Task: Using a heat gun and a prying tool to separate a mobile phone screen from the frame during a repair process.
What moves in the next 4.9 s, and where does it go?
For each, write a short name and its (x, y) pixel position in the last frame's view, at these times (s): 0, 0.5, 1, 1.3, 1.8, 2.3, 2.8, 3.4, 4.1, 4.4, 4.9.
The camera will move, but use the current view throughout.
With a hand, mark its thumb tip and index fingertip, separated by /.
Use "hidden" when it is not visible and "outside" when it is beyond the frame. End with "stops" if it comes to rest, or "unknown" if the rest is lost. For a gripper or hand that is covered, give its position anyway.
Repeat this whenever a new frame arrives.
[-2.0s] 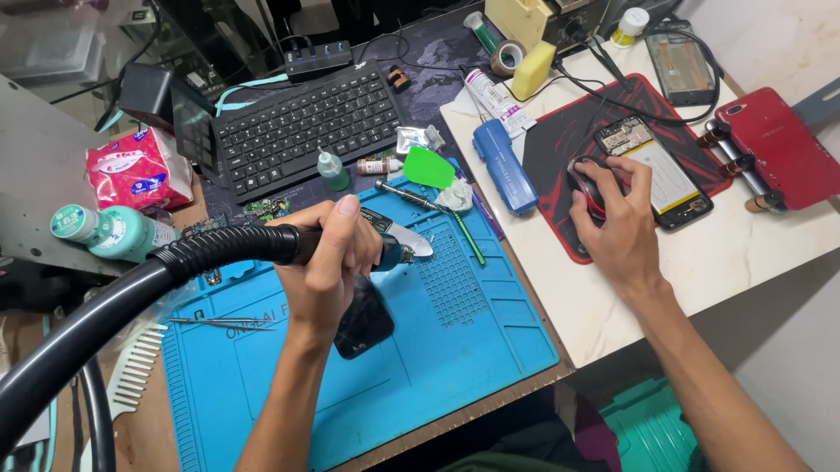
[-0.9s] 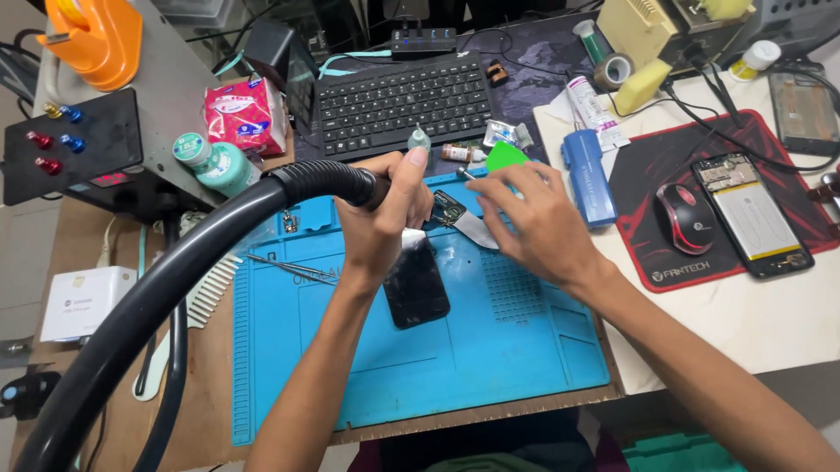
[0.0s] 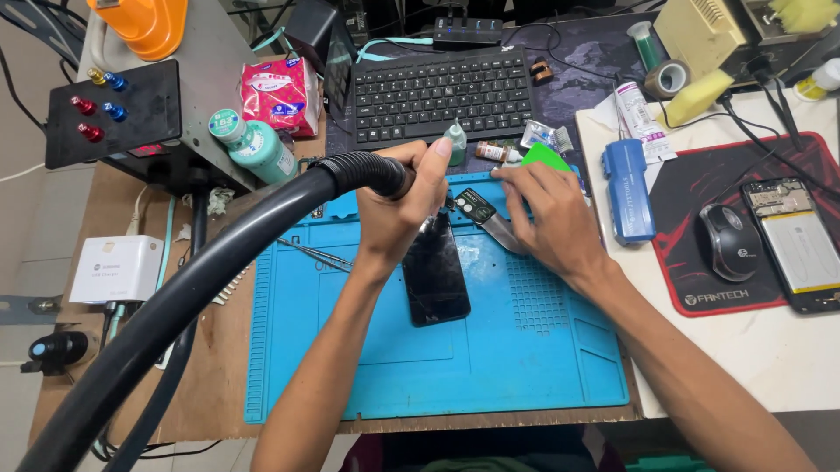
black heat gun with hose: (404, 182) (407, 184) (391, 168) (388, 166) (395, 171) (390, 172) (395, 177) (388, 177) (387, 173) (382, 168) (379, 170)
left hand: (448, 140)/(426, 207) (448, 140)/(431, 209) (443, 133)/(416, 184) (429, 124)/(418, 182) (432, 124)/(424, 182) (427, 126)/(421, 185) (433, 131)/(425, 191) (421, 130)/(414, 189) (416, 126)/(412, 183) (412, 123)/(407, 181) (410, 124)/(404, 184)
right hand: (506, 186)/(494, 176) (495, 197)/(489, 182) (495, 197)/(488, 186) (494, 198)/(488, 188) (495, 197)/(489, 187) (497, 193)/(491, 183) (499, 185)/(496, 177) (495, 188)/(494, 179) (498, 194)/(495, 191) (494, 196)/(491, 194) (497, 190)/(491, 186)

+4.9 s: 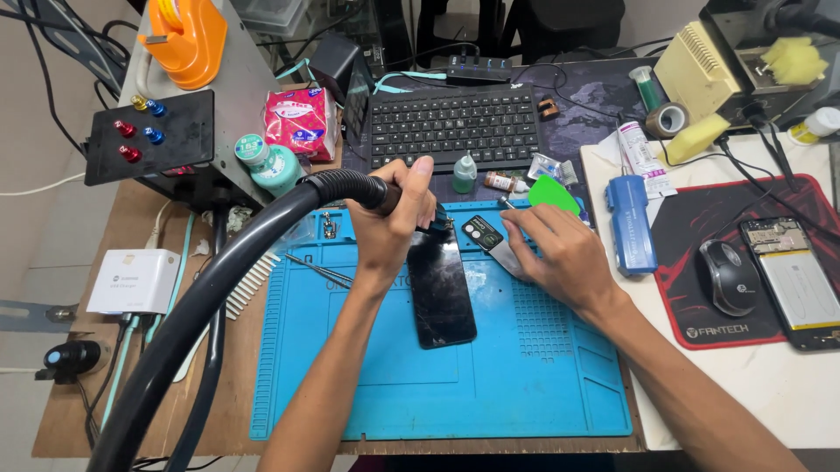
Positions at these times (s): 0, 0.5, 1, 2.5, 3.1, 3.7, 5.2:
black heat gun with hose: (398, 201) (395, 199) (399, 205) (404, 181) (409, 184) (416, 188) (405, 184)
left hand: (429, 159)/(421, 214) (425, 158)/(417, 211) (425, 161)/(420, 217) (445, 145)/(425, 202) (453, 153)/(430, 205) (465, 158)/(439, 207) (446, 150)/(426, 202)

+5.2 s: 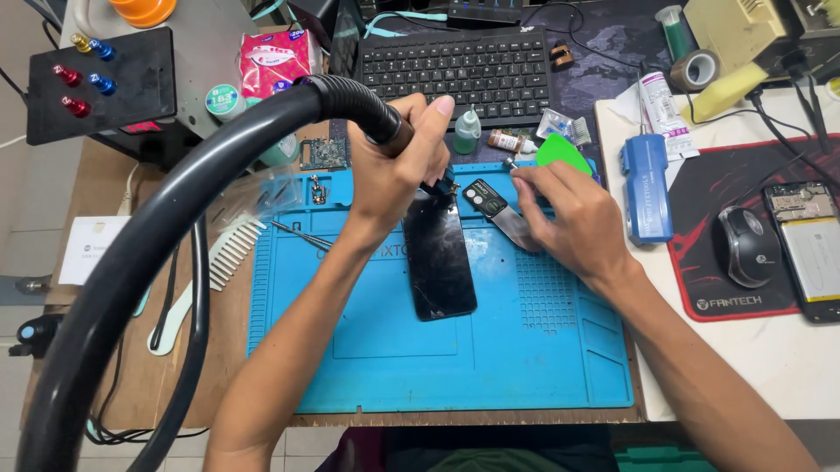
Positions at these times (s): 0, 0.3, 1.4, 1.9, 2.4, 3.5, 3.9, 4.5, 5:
black heat gun with hose: (400, 143) (407, 168) (413, 167) (396, 143) (365, 140) (407, 144) (361, 147) (412, 162) (415, 158)
left hand: (448, 102)/(425, 164) (459, 131)/(431, 197) (461, 129)/(428, 184) (438, 102)/(402, 156) (405, 97)/(374, 155) (454, 104)/(407, 158) (403, 106)/(368, 163) (461, 120)/(439, 183) (462, 116)/(446, 179)

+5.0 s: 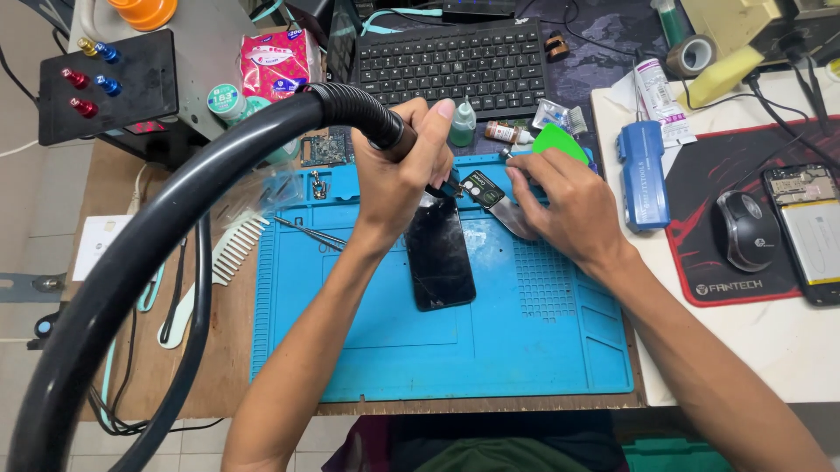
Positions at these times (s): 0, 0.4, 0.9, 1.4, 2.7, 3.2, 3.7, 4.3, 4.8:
black heat gun with hose: (407, 147) (387, 138) (346, 140) (363, 137) (399, 138) (367, 140) (400, 146) (403, 156) (410, 157)
left hand: (451, 104)/(438, 166) (427, 93)/(411, 157) (382, 96)/(356, 158) (403, 95)/(371, 150) (442, 98)/(421, 158) (406, 94)/(392, 159) (446, 105)/(428, 168) (448, 118)/(416, 174) (458, 118)/(436, 179)
right hand: (511, 168)/(510, 165) (512, 169)/(510, 166) (512, 172)/(510, 168) (510, 172)/(509, 167) (510, 170)/(507, 165) (509, 171)/(507, 166) (509, 169)/(507, 162) (490, 147)/(516, 103) (506, 156)/(516, 141)

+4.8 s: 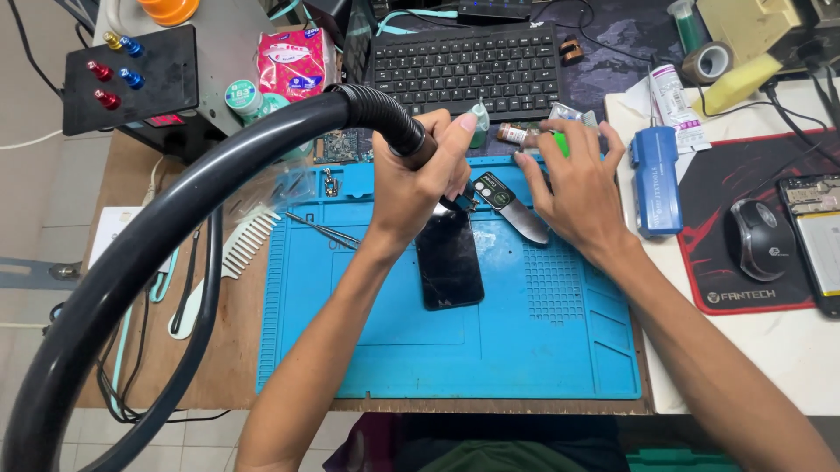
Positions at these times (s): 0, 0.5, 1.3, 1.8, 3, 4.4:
black heat gun with hose: (425, 155) (415, 139) (429, 158) (363, 143) outside (96, 126)
left hand: (475, 118)/(450, 177) (460, 99)/(440, 158) (479, 121)/(454, 180) (339, 111)/(392, 142) outside (102, 184)/(157, 168)
right hand: (518, 158)/(528, 144) (518, 166)/(533, 174) (526, 159)/(534, 169) (514, 185)/(521, 195) (268, 308)/(239, 307) (322, 294)/(309, 279)

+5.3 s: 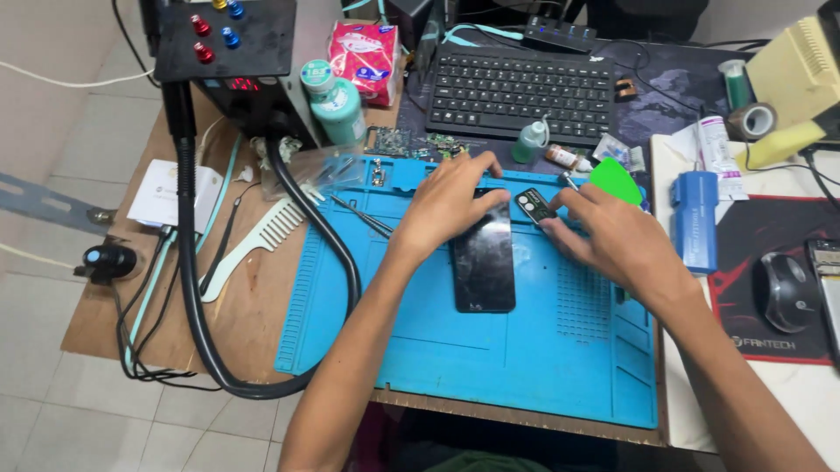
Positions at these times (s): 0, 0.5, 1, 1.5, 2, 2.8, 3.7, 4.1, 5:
black smartphone: (482, 252) (481, 251) (497, 247) (496, 246) (512, 217) (521, 229) (525, 231) (529, 232) (512, 220)
flat metal prying tool with black label: (550, 222) (548, 215) (579, 183) (598, 169) (612, 166) (628, 216) (630, 217) (619, 227) (596, 200)
left hand: (505, 197)/(498, 179) (498, 205)/(485, 188) (528, 195)/(515, 195) (528, 187)/(509, 194) (499, 114)/(525, 168) (503, 131)/(550, 165) (510, 139)/(553, 171) (508, 137)/(553, 174) (484, 131)/(532, 162)
right hand: (553, 226)/(554, 210) (544, 242)/(548, 193) (573, 199)/(577, 191) (594, 189)/(592, 180) (577, 200)/(593, 181) (577, 193)/(591, 188) (577, 189)/(590, 186) (575, 194)/(584, 190) (551, 170)/(557, 167)

